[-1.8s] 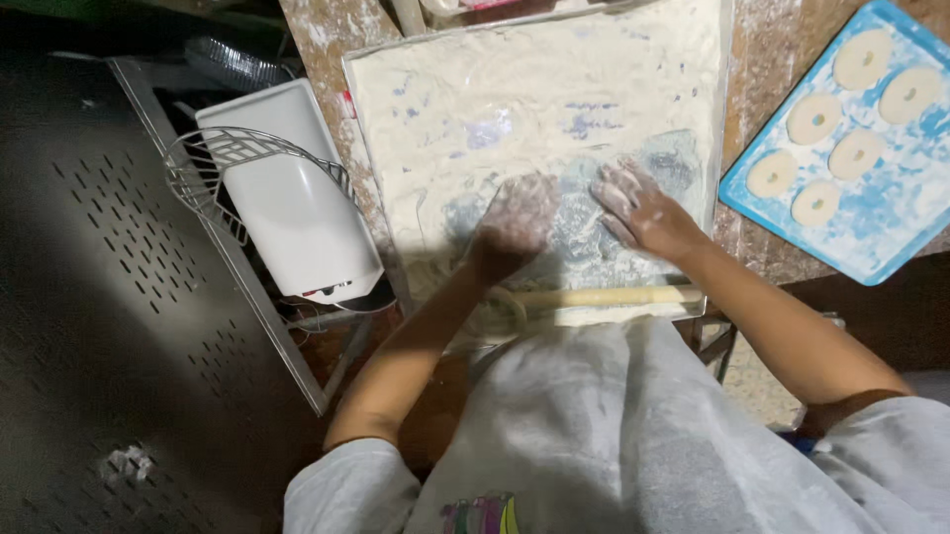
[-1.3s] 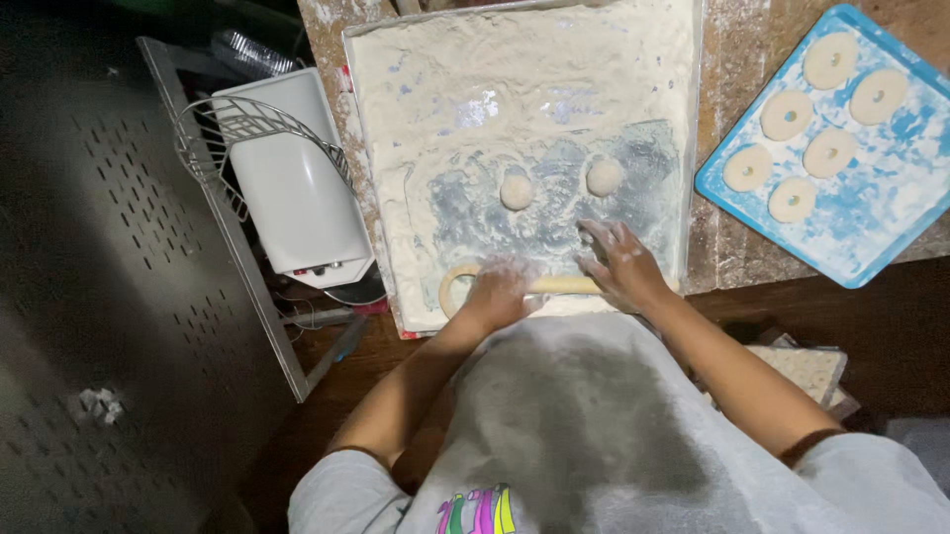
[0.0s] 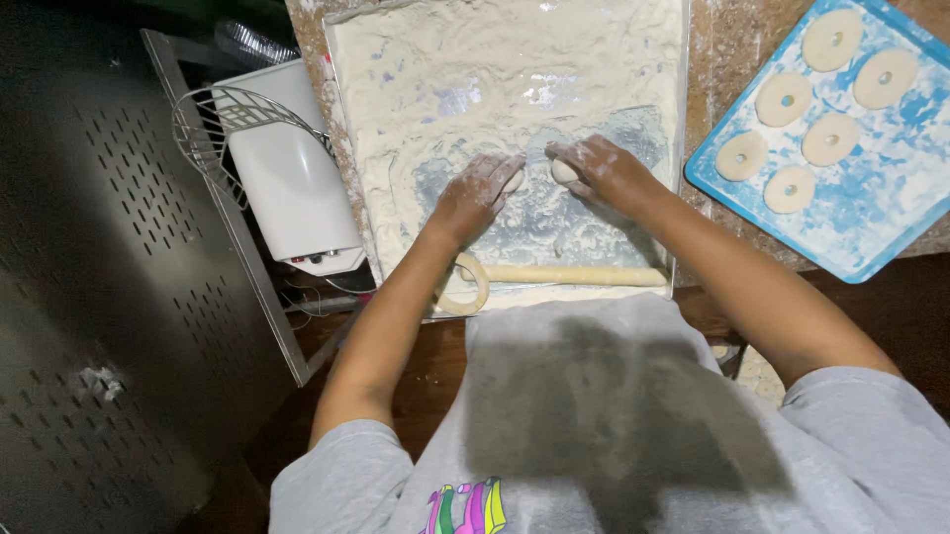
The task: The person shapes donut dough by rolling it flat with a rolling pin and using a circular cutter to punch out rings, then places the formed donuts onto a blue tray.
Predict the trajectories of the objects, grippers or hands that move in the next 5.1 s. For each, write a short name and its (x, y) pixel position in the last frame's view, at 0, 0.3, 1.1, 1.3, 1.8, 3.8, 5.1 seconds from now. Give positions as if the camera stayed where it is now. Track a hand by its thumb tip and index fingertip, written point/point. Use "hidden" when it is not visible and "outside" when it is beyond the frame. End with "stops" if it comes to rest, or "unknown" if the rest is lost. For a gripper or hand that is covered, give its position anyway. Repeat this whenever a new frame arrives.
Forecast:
wooden rolling pin: (564, 274) (564, 274) (560, 276) (558, 226) (571, 179) (560, 195) (566, 251)
cream ring cutter: (460, 283) (460, 283) (480, 256) (485, 248) (499, 228) (459, 252) (459, 252)
piece of donut dough: (567, 169) (570, 171) (592, 163) stops
left hand: (500, 197)/(521, 161) (503, 193)/(527, 158) (504, 307)/(492, 287) (519, 256)/(496, 248) (487, 231)/(470, 196) (552, 194)/(499, 142) (501, 191)/(496, 175)
right hand: (573, 189)/(553, 150) (576, 191)/(559, 150) (613, 301)/(633, 286) (609, 228)/(621, 211) (650, 156)/(666, 185) (585, 186)/(627, 142) (609, 191)/(616, 154)

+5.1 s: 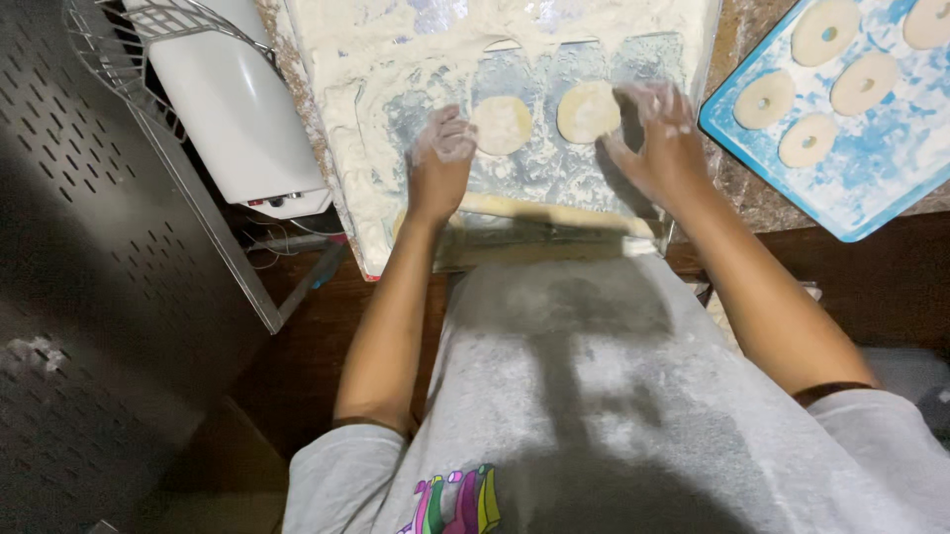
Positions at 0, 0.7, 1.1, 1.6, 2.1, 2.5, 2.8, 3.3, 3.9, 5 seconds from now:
wooden rolling pin: (549, 214) (557, 86) (555, 82) (534, 188) (557, 226) (550, 222) (565, 224) (593, 197) (571, 213) (571, 213)
cream ring cutter: (411, 231) (411, 231) (411, 231) (417, 238) (489, 145) (465, 106) (475, 146) (606, 66) (648, 76) (455, 96)
piece of donut dough: (500, 125) (500, 125) (500, 125) (500, 125) (483, 137) (456, 103) (467, 145) (500, 119) (500, 119) (459, 96)
piece of donut dough: (588, 113) (588, 113) (588, 113) (588, 113) (588, 113) (588, 113) (588, 113) (589, 65) (643, 73) (627, 95)
small metal hole cutter: (551, 219) (551, 219) (551, 219) (551, 219) (551, 219) hidden hidden hidden hidden (605, 223)
left hand: (478, 141)/(472, 120) (518, 109)/(473, 33) (522, 100)/(466, 28) (446, 258)/(391, 207) (511, 161)/(470, 108) (492, 123)/(423, 85) (516, 151)/(459, 121) (622, 147)/(609, 74) (651, 167)/(636, 97) (484, 161)/(432, 122)
right hand: (602, 146)/(614, 100) (593, 91)/(641, 21) (586, 99)/(642, 23) (617, 206)/(610, 183) (635, 218)/(618, 199) (634, 207)/(638, 176) (668, 204)/(669, 182) (629, 224)/(625, 197) (597, 255)/(618, 229) (574, 230)/(580, 218)

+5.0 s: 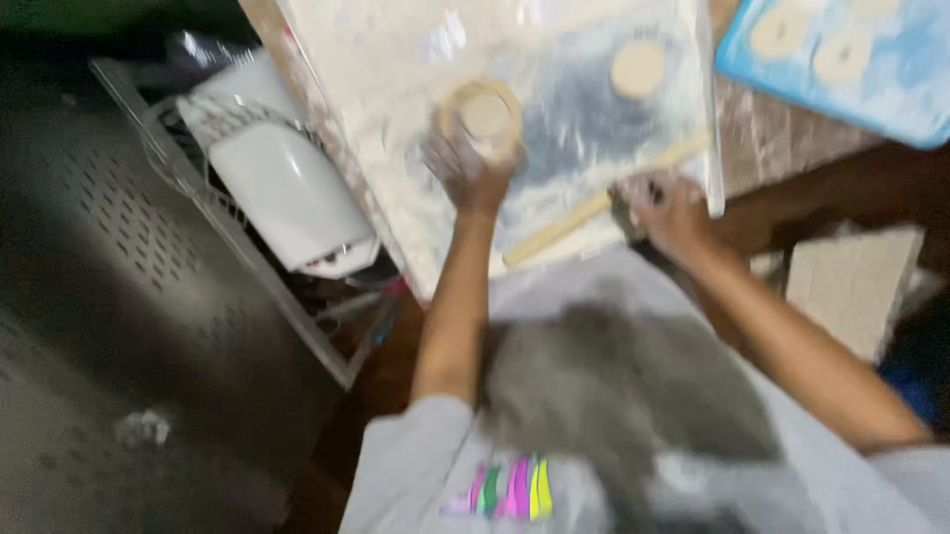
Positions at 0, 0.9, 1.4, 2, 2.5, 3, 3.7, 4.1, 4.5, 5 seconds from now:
cream ring cutter: (481, 120) (452, 211) stops
piece of donut dough: (484, 117) (503, 121) (503, 121) (503, 121) (503, 121) (503, 121) (503, 121) (509, 120) (505, 141) (501, 145)
piece of donut dough: (638, 68) (638, 68) (638, 68) (638, 68) (638, 68) (638, 68) (650, 78) (638, 125) (654, 136) outside
small metal hole cutter: (653, 193) (567, 177) (547, 188) (501, 129) (513, 134) (630, 93) (590, 156) stops
left hand: (519, 166)/(466, 140) (524, 219)/(491, 201) (557, 184)/(559, 176) (514, 126)/(512, 121) (542, 129)/(540, 121) (682, 77)/(681, 74) (632, 142)/(636, 137) (535, 127)/(529, 85) (538, 157)/(518, 154) (537, 144)/(504, 110)
right hand: (623, 209)/(626, 197) (570, 194)/(565, 176) (560, 192)/(557, 173) (583, 189)/(577, 167) (655, 171)/(653, 164) (670, 181)/(679, 188) (666, 85)/(695, 52) (651, 136)/(646, 115) (680, 140)/(668, 114) outside

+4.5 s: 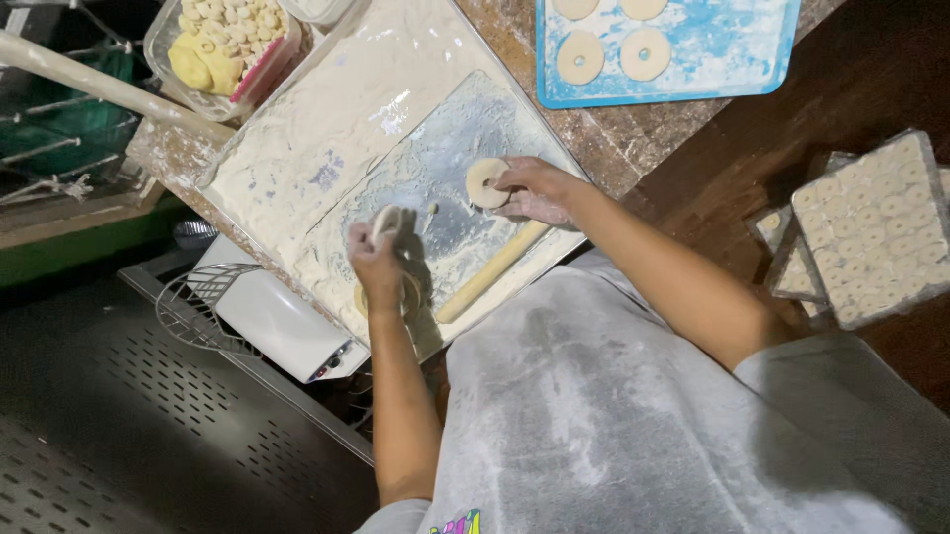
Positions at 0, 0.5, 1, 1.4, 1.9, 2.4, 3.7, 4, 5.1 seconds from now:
piece of donut dough: (389, 227) (387, 232) (414, 241) (699, 24) (734, 7) hidden outside stops
piece of donut dough: (488, 182) outside outside outside outside outside outside stops
small metal hole cutter: (433, 209) (433, 209) (433, 209) (433, 209) (433, 209) (433, 209) (433, 209) (433, 209) (472, 210)
small dough scraps: hidden hidden (432, 198) (432, 198) (432, 198) (432, 198) hidden (425, 217) hidden
left hand: (397, 238)/(379, 243) (391, 229)/(363, 211) (422, 217)/(412, 208) outside (708, 45)/(686, 32) (764, 16)/outside (453, 209)/(420, 180) (440, 218)/(438, 220) (401, 305)/(350, 296)
right hand: (492, 185)/(480, 166) outside outside outside (775, 1)/outside outside outside outside (460, 234)/(453, 220)

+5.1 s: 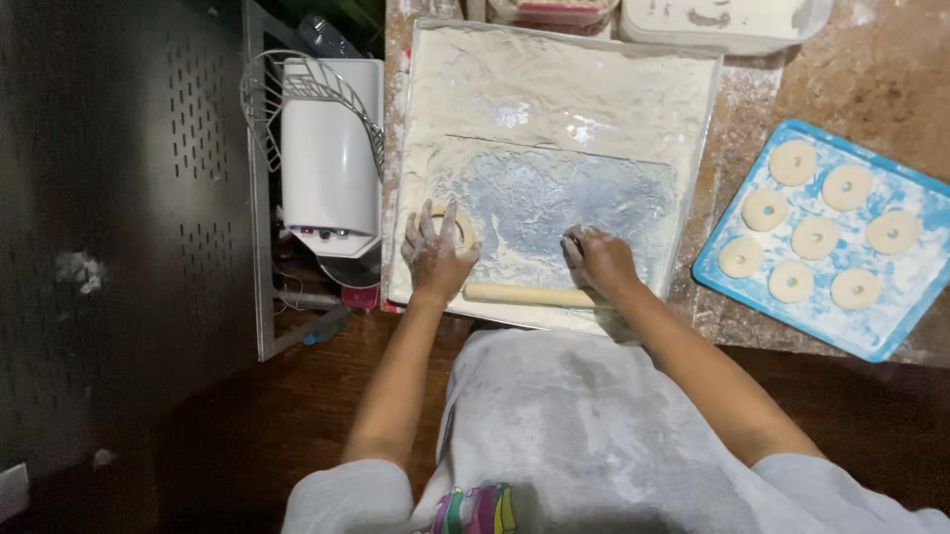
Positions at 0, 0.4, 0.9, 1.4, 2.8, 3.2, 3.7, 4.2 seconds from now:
wooden rolling pin: (546, 295) (546, 295) (546, 295) (546, 295) (553, 297) (482, 198) (499, 179) outside
cream ring cutter: (445, 233) (482, 212) (490, 198) outside hidden hidden (437, 10) (437, 10)
small metal hole cutter: (568, 237) (577, 228) (581, 229) (582, 217) hidden hidden hidden hidden
left hand: (479, 247)/(453, 203) (507, 228)/(483, 174) (506, 198)/(484, 158) outside (394, 177)/(365, 170) (452, 182)/(423, 160) (496, 176)/(511, 163) outside
right hand: (565, 244)/(567, 231) (573, 227)/(574, 223) (573, 224)/(575, 220) (575, 204)/(571, 200) (505, 285)/(504, 257) (478, 237)/(472, 185) (576, 260)/(598, 214) (644, 243)/(666, 209)

